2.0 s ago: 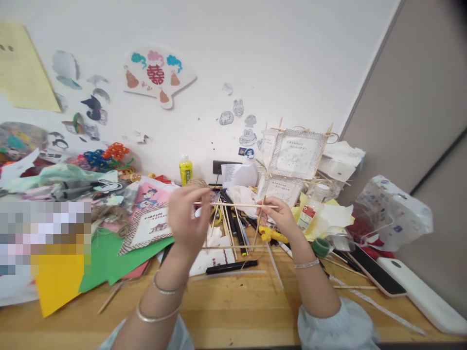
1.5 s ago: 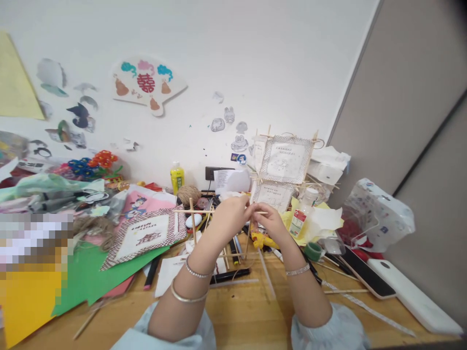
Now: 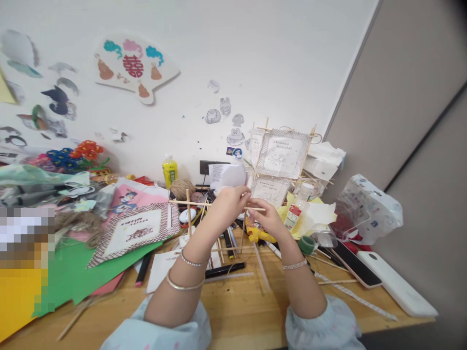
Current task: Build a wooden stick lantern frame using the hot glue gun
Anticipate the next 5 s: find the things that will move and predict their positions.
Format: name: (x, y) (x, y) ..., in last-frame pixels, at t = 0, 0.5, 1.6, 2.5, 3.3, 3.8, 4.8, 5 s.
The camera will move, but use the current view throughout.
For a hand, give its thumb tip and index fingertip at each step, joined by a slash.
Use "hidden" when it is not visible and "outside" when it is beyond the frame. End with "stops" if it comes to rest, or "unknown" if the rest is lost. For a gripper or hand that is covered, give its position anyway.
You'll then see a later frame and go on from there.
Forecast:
yellow hot glue gun: (255, 234) (255, 234) (269, 218) (285, 218) (285, 220) (285, 220) (269, 218) (262, 224)
left hand: (249, 194)/(251, 199) (244, 196)/(250, 198) (239, 196)/(247, 196) (238, 200)/(250, 194) stops
right hand: (247, 209)/(245, 203) (248, 210)/(245, 203) (268, 222)/(265, 214) (278, 218)/(273, 219) (279, 218)/(273, 218) (278, 218)/(274, 217) (262, 220)/(266, 221) (259, 223)/(263, 220)

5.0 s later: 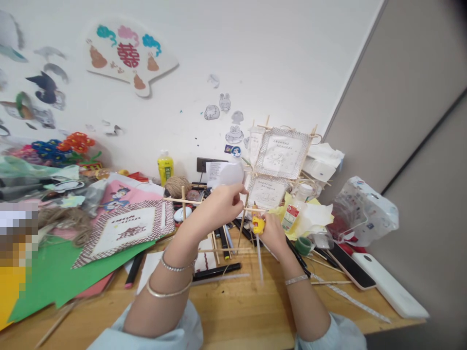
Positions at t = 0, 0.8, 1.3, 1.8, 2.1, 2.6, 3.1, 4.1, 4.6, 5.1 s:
yellow hot glue gun: (258, 225) (252, 237) stops
left hand: (238, 201)/(249, 198) (240, 203)/(250, 199) (240, 203)/(249, 201) (240, 203)/(248, 203) (239, 203)/(249, 202) (241, 203)/(249, 202) (242, 205)/(248, 203) (244, 206)/(252, 204) stops
right hand: (256, 223)/(260, 220) (245, 214)/(239, 211) (245, 215)/(239, 213) (245, 215)/(240, 214) (245, 215)/(241, 214) (246, 215)/(241, 212) (246, 216)/(241, 215) (262, 207)/(251, 202) stops

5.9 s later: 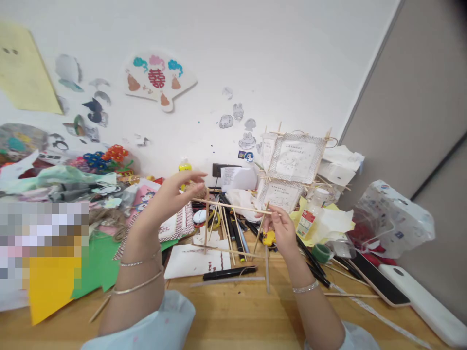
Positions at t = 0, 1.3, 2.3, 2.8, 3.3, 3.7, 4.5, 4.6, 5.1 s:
left hand: (206, 185)/(208, 177) (207, 205)/(210, 204) (205, 207)/(208, 203) (207, 207)/(204, 206) (206, 207)/(208, 203) (211, 206)/(210, 204) (216, 202)/(219, 196) (218, 200)/(221, 193) (216, 203)/(217, 199)

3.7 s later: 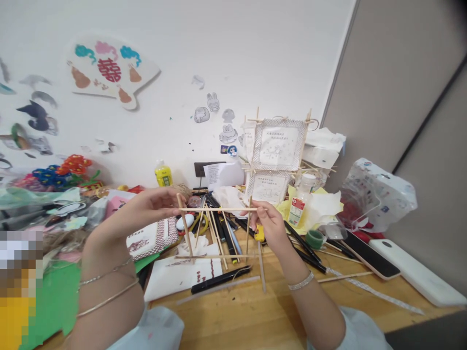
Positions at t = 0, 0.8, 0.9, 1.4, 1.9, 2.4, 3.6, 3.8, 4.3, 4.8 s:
left hand: (185, 210)/(185, 208) (191, 205)/(195, 198) (193, 202)/(197, 194) (192, 206)/(193, 201) (194, 208)/(197, 205) (195, 207)/(196, 207) (191, 204)/(188, 207) (191, 204)/(187, 206) (191, 204)/(190, 207) (193, 204)/(193, 207)
right hand: (259, 210)/(250, 204) (267, 205)/(259, 202) (268, 204)/(260, 201) (268, 208)/(259, 204) stops

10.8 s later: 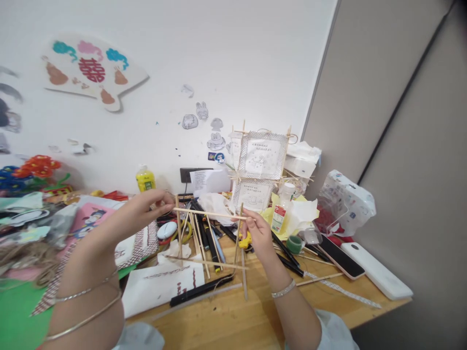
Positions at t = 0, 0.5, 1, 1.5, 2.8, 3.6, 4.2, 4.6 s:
left hand: (174, 206)/(170, 211) (180, 200)/(181, 202) (243, 221)/(247, 204) (237, 221)/(244, 208) (236, 207)/(237, 212) (182, 186)/(185, 202) unknown

